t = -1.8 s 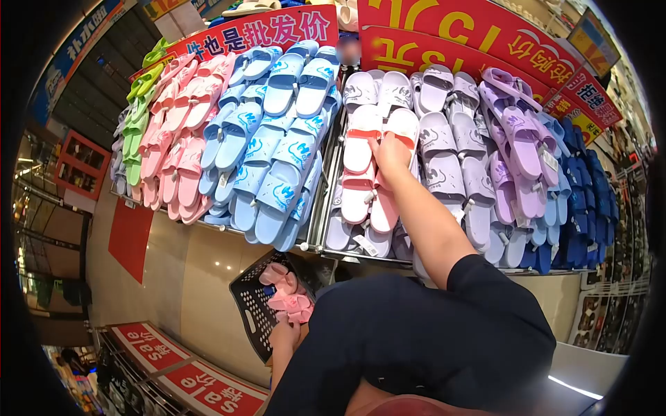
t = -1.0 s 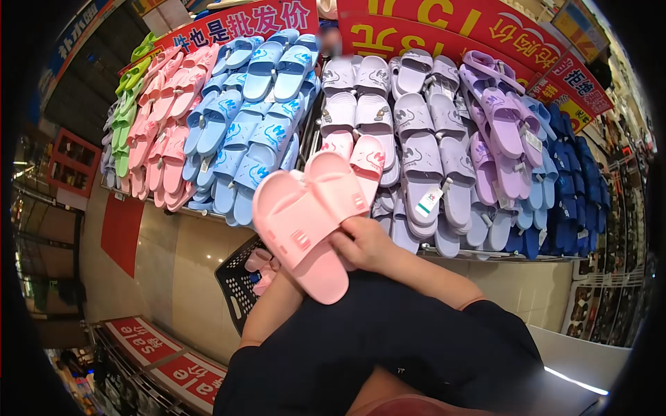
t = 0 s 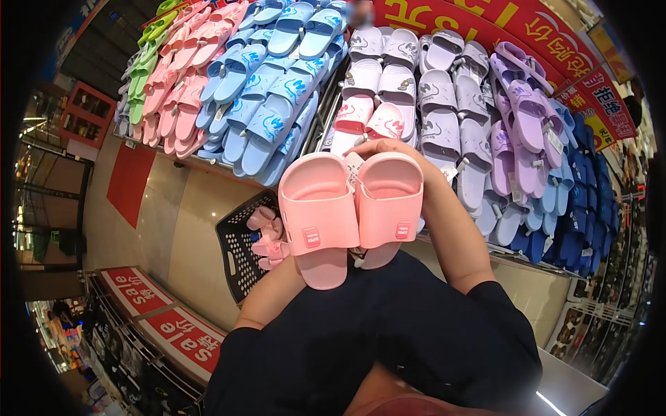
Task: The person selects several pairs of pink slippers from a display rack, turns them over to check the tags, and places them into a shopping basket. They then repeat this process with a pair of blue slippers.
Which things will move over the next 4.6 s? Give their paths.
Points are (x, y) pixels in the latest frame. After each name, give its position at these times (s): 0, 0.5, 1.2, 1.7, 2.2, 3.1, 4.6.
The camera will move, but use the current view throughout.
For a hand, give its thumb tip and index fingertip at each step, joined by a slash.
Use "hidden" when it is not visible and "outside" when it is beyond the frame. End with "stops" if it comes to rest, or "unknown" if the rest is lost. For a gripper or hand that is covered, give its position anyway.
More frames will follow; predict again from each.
plain pink slippers with square logo: (349, 213) (337, 232) (322, 227) (345, 218) (388, 215) (324, 210) (248, 240)
left hand: (306, 199)/(324, 177) (299, 215)/(316, 192) (339, 212)/(351, 192) (374, 201)/(383, 183) (419, 191)/(427, 173) (340, 229)/(322, 210) (290, 256)/(287, 254)
right hand: (370, 152)/(352, 149) (345, 187)/(331, 188) (408, 181)/(375, 200) (427, 210)/(423, 176) (448, 208)/(450, 175) (358, 212)/(345, 202) (362, 143)/(370, 134)

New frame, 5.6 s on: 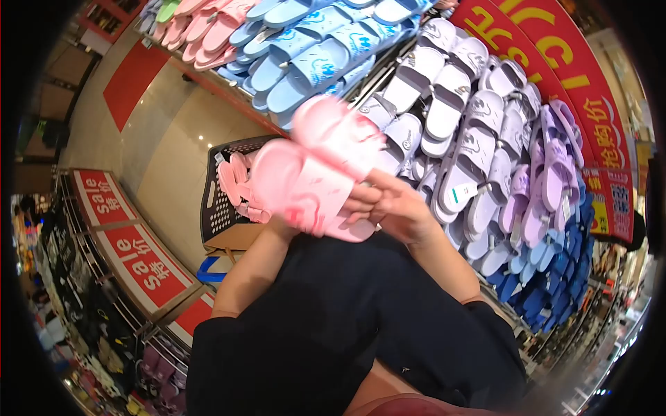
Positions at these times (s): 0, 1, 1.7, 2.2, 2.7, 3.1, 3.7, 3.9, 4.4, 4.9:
pink slippers with red cartoon print: (317, 168) (392, 166) (361, 172) (374, 165) (357, 176) (382, 187) (331, 163) (322, 177) (286, 213) (208, 230)
left hand: (300, 178)/(319, 168) (356, 187)/(391, 174) (361, 207)/(359, 180) (382, 206)/(374, 164) (364, 176)/(363, 170) (373, 178)/(386, 179) (325, 169)/(337, 166) (320, 187)/(330, 181) (277, 232)/(283, 224) (199, 233)/(205, 226)
right hand: (384, 202)/(350, 166) (431, 192)/(435, 185) (414, 197)/(419, 193) (415, 210)/(426, 207) (454, 210)/(463, 193) (413, 230)/(395, 196) (457, 217)/(445, 233) (464, 208)/(451, 233) (407, 233)/(397, 230) (356, 243)/(353, 232)

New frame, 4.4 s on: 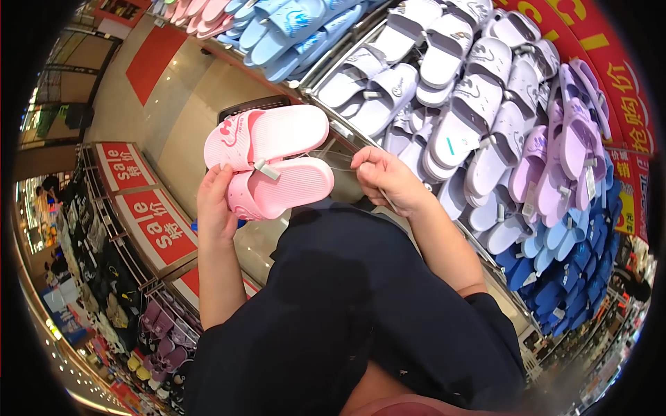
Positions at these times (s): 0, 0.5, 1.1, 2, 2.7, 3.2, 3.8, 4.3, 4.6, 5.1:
pink slippers with red cartoon print: (268, 161) (212, 186) (254, 154) (263, 146) stops
black wheeled shopping basket with blue handle: (253, 110) (253, 110) (253, 110) (196, 174) (236, 186) (255, 196) (238, 193) (219, 188) (216, 179) (212, 159)
left hand: (227, 164)/(237, 158) (189, 181)/(197, 176) (210, 157)/(219, 148) (242, 220)/(241, 208) (249, 230)/(243, 221) (255, 235)/(250, 226) (257, 243)/(253, 236) (245, 253)/(241, 234) (227, 250)/(223, 228) (216, 224)/(218, 207)
right hand: (364, 169)/(356, 167) (330, 191)/(331, 181) (324, 209)/(327, 204) (340, 218)/(342, 216) (353, 240)/(356, 234) (389, 280)/(387, 281) (377, 262)/(375, 262) (284, 240)/(287, 225) (242, 243)/(250, 225) (236, 211)/(239, 199)

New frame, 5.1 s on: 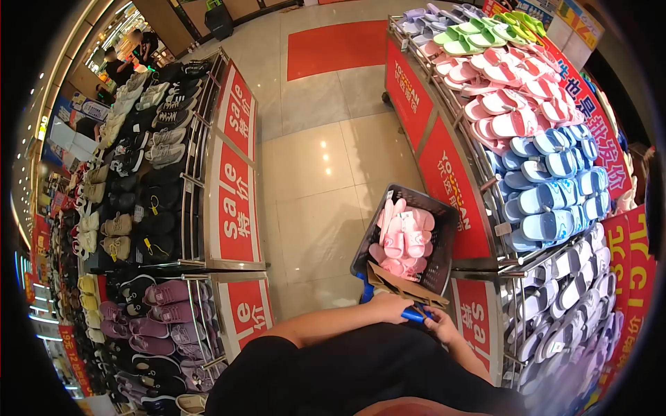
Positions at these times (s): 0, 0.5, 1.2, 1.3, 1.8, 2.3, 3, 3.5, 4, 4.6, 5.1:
pink slippers with red cartoon print: (407, 237) (407, 237) (407, 237) (407, 237) (407, 237) (407, 237) (407, 237) (370, 157) (375, 135) (468, 114) (507, 116)
black wheeled shopping basket with blue handle: (408, 244) (417, 205) (408, 171) (405, 165) (395, 140) (394, 127) (383, 129) stops
left hand: (405, 322)/(411, 305) (441, 265)/(437, 254) (437, 204)/(427, 198) (433, 197)/(424, 190) (411, 160)/(405, 155) (391, 143)/(385, 135) (380, 118)/(374, 114) (374, 136)/(376, 131) (380, 118)/(379, 119) (477, 82)/(478, 82) (511, 101)/(513, 96)
right hand: (424, 320)/(424, 308) (452, 262)/(448, 253) (448, 194)/(443, 192) (445, 187)/(442, 185) (421, 155)/(418, 157) (431, 133)/(427, 135) (451, 147)/(445, 155) (445, 159)/(442, 166) (442, 151)/(440, 155) (478, 114)/(477, 104) (516, 118)/(513, 113)

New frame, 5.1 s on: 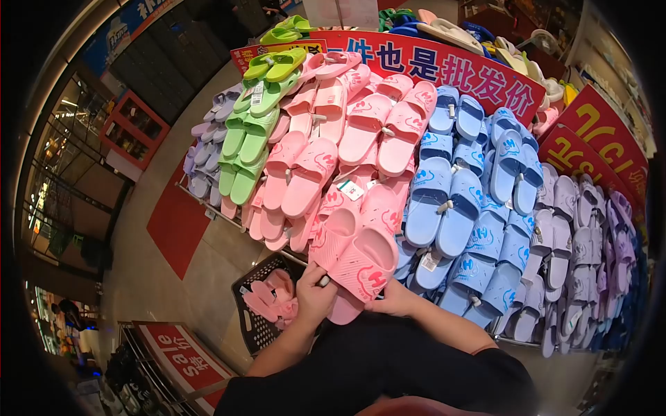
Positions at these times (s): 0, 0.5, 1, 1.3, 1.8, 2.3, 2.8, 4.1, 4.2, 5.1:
plain pink slippers with square logo: (261, 302) (261, 302) (261, 302) (261, 302) (261, 302) (261, 302) (264, 299) (311, 294) (313, 297) (376, 272)
pink slippers with red cartoon print: (353, 260) (303, 135) stops
left hand: (339, 275)/(337, 259) (297, 130)/(294, 131) (301, 135)/(295, 128) (264, 227)/(255, 217) (273, 333)/(275, 333) (263, 313)/(259, 315) (251, 301)/(242, 300) (314, 325)/(301, 326) (322, 323)/(310, 319) (375, 296)/(374, 278)
right hand: (363, 306)/(354, 278) (375, 274)/(369, 260) (363, 276)/(357, 265) (378, 289)/(370, 278) (340, 311)/(331, 306) (312, 309)/(310, 306) (324, 314)/(322, 311) (306, 338)/(303, 295) (321, 333)/(319, 293) (402, 312)/(389, 282)

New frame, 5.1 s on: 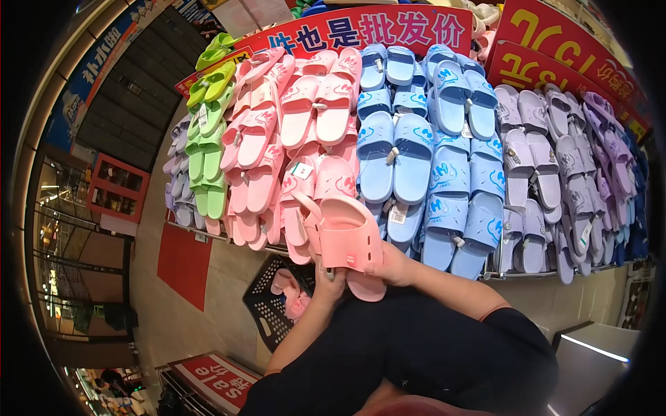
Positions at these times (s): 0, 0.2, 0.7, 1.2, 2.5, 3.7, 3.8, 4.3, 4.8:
plain pink slippers with square logo: (341, 239) (332, 215) (310, 135) (309, 133) (286, 159) hidden hidden hidden hidden
left hand: (345, 262)/(340, 245) (332, 238)/(323, 219) (311, 142)/(301, 137) (311, 141)/(302, 135) (292, 338)/(272, 333) (265, 354)/(267, 357) stops
right hand: (362, 268)/(346, 243) (354, 245)/(344, 227) (349, 215)/(345, 206) (345, 233)/(339, 229) (325, 277)/(320, 278) (272, 294)/(275, 292) (271, 291)/(277, 287) (279, 284)/(287, 276) (278, 284)/(282, 286)

